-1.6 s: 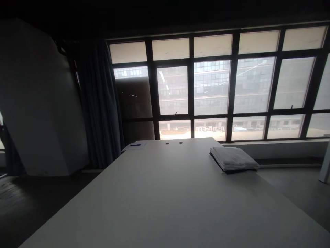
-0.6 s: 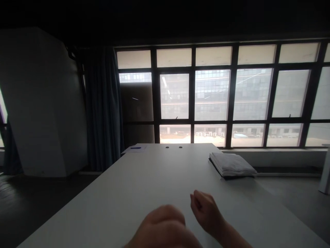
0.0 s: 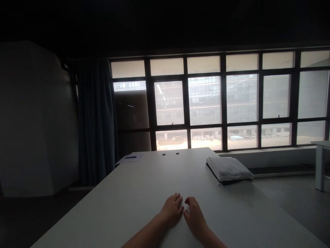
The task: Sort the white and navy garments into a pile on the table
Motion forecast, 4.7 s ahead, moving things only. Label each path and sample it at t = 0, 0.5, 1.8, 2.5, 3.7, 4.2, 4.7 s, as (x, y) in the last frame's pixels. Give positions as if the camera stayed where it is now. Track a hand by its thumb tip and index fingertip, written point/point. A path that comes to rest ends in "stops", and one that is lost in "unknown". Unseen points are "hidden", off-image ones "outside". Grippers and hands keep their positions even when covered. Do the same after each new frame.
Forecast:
white garment: (230, 167) (230, 167) (196, 211) (170, 217) (172, 225) (166, 208) (172, 220)
left hand: (183, 209)/(183, 198) (178, 227)/(176, 209) (151, 193)/(152, 191) (156, 224)/(160, 213) (143, 220)/(143, 214) (128, 205)/(124, 204) unknown
right hand: (188, 210)/(185, 205) (208, 187)/(205, 184) unknown

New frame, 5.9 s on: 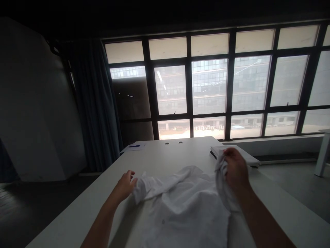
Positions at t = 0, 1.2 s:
white garment: (183, 203) (175, 192)
left hand: (139, 176)/(135, 175) (138, 192)/(133, 191)
right hand: (223, 158)/(223, 154) (211, 162)/(210, 165)

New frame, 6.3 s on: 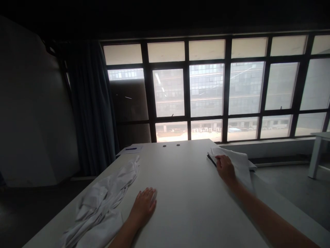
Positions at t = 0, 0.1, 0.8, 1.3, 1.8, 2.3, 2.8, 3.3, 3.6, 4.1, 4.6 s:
white garment: (237, 164) (235, 174) (194, 210) (167, 228) (171, 228) (167, 230) (185, 230) (186, 233) (185, 235) stops
left hand: (154, 201)/(156, 190) (153, 201)/(154, 188) (155, 193)/(161, 193) (147, 203)/(149, 188) (165, 214)/(164, 198) (164, 211)/(164, 198) (164, 210)/(164, 200) (173, 230)/(172, 218) (168, 221)/(166, 216) (163, 221)/(162, 216) (157, 232)/(163, 227)
right hand: (218, 161)/(216, 159) (206, 166)/(204, 166) (208, 164)/(207, 165) (181, 207)/(180, 197) (181, 211)/(178, 211) (178, 233)/(170, 222) (249, 204)/(246, 200) (197, 221)/(198, 215) (204, 226)/(202, 227) (202, 232)/(203, 236) (204, 224)/(202, 226)

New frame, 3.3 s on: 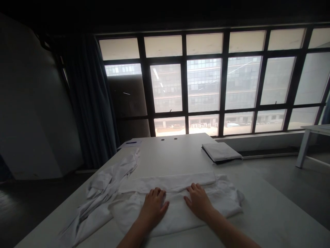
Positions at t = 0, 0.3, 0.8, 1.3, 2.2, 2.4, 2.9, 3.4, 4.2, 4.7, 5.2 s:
white garment: (177, 205) (176, 206) (175, 207) (174, 206) (175, 199) (176, 204) (171, 209) (171, 209) (173, 212) (176, 211) (180, 208)
left hand: (167, 202)/(166, 194) (163, 196)/(162, 193) (159, 197)/(158, 194) (154, 204)/(159, 200) (176, 231)/(185, 217) (165, 219)/(168, 215) (132, 188)/(123, 191) (147, 196)/(146, 202) (150, 219)/(146, 218) (141, 184)/(140, 186) (133, 200)/(134, 199)
right hand: (186, 195)/(188, 192) (192, 199)/(190, 200) (189, 202)/(190, 205) (192, 198)/(191, 199) (178, 230)/(177, 222) (189, 210)/(192, 207) (202, 184)/(209, 194) (197, 203)/(194, 199) (195, 201)/(191, 197) (211, 184)/(209, 183) (226, 169)/(226, 168)

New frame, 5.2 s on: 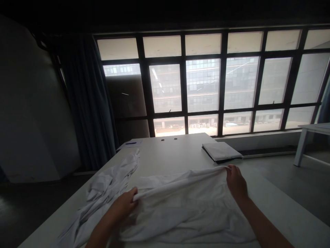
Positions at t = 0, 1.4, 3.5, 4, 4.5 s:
white garment: (183, 208) (182, 208) (109, 178) (112, 185) (113, 188)
left hand: (135, 202)/(136, 200) (165, 230)/(164, 208) unknown
right hand: (228, 168)/(228, 167) (212, 201)/(204, 203) (157, 157)/(155, 152) (159, 198)/(155, 194) (215, 166)/(216, 160)

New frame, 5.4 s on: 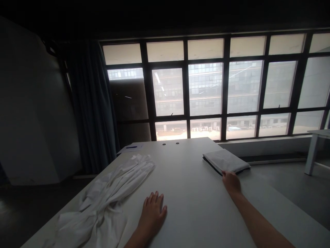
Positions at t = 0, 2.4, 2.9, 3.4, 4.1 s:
white garment: (226, 161) (202, 199) (214, 190) (201, 191) (161, 213)
navy garment: (219, 172) (175, 209) (167, 201) stops
left hand: (165, 206)/(163, 195) (176, 230)/(172, 200) (183, 237)/(191, 210) (150, 191)/(149, 197) (153, 207)/(155, 202)
right hand: (224, 174)/(223, 173) (204, 168)/(199, 170) unknown

